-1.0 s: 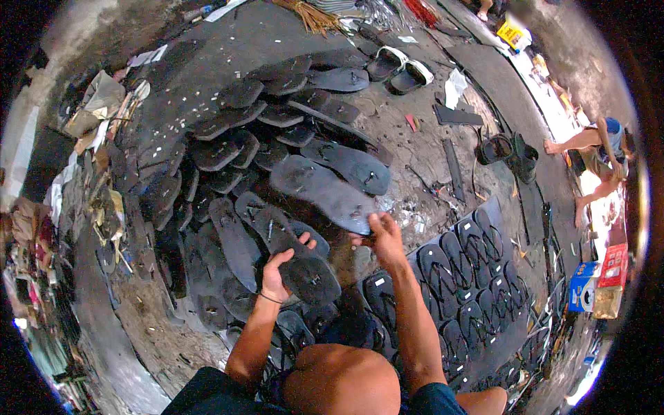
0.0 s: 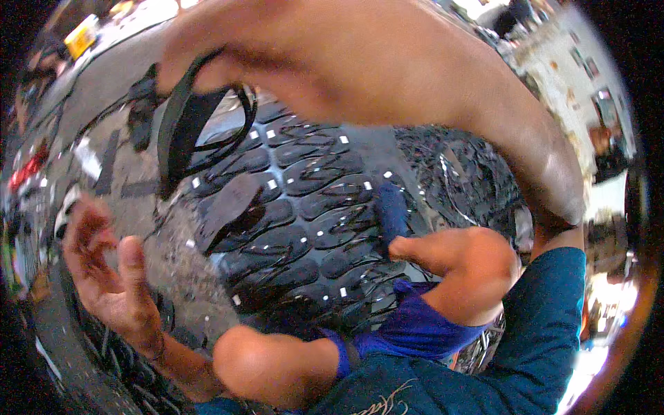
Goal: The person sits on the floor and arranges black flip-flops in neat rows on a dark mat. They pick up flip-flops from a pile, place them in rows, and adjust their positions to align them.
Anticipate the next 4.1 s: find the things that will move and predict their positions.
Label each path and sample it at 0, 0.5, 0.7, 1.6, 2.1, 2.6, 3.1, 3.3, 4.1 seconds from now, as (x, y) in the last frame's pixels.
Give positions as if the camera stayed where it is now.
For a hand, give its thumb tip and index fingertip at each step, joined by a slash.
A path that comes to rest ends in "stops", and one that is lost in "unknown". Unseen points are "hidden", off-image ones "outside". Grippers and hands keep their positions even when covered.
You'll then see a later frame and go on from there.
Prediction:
black flip-flop with white sticker: (190, 122) (351, 123) (358, 167) (350, 179) (359, 180) (368, 162) (359, 149) (371, 141) (371, 141)
black flip-flop with white sticker: (229, 211) (229, 211) (229, 211) (229, 211) (229, 211) (228, 220) (193, 238) (248, 166) (354, 113)
left hand: (141, 226)/(121, 200) (352, 92)/(335, 77) (356, 130)/(344, 120) (346, 138)/(337, 129) (346, 141)/(341, 134) (281, 202)/(262, 177) (214, 217)/(200, 201) (247, 142)/(234, 135) (333, 91)/(323, 88)
right hand: (233, 96)/(203, 86) (409, 134)/(406, 123) (403, 168)/(404, 164) (390, 183)/(394, 183) (393, 176)/(400, 174) (369, 105)/(373, 105) (357, 136)/(360, 123) (343, 163)/(336, 143) (380, 135)/(380, 133)

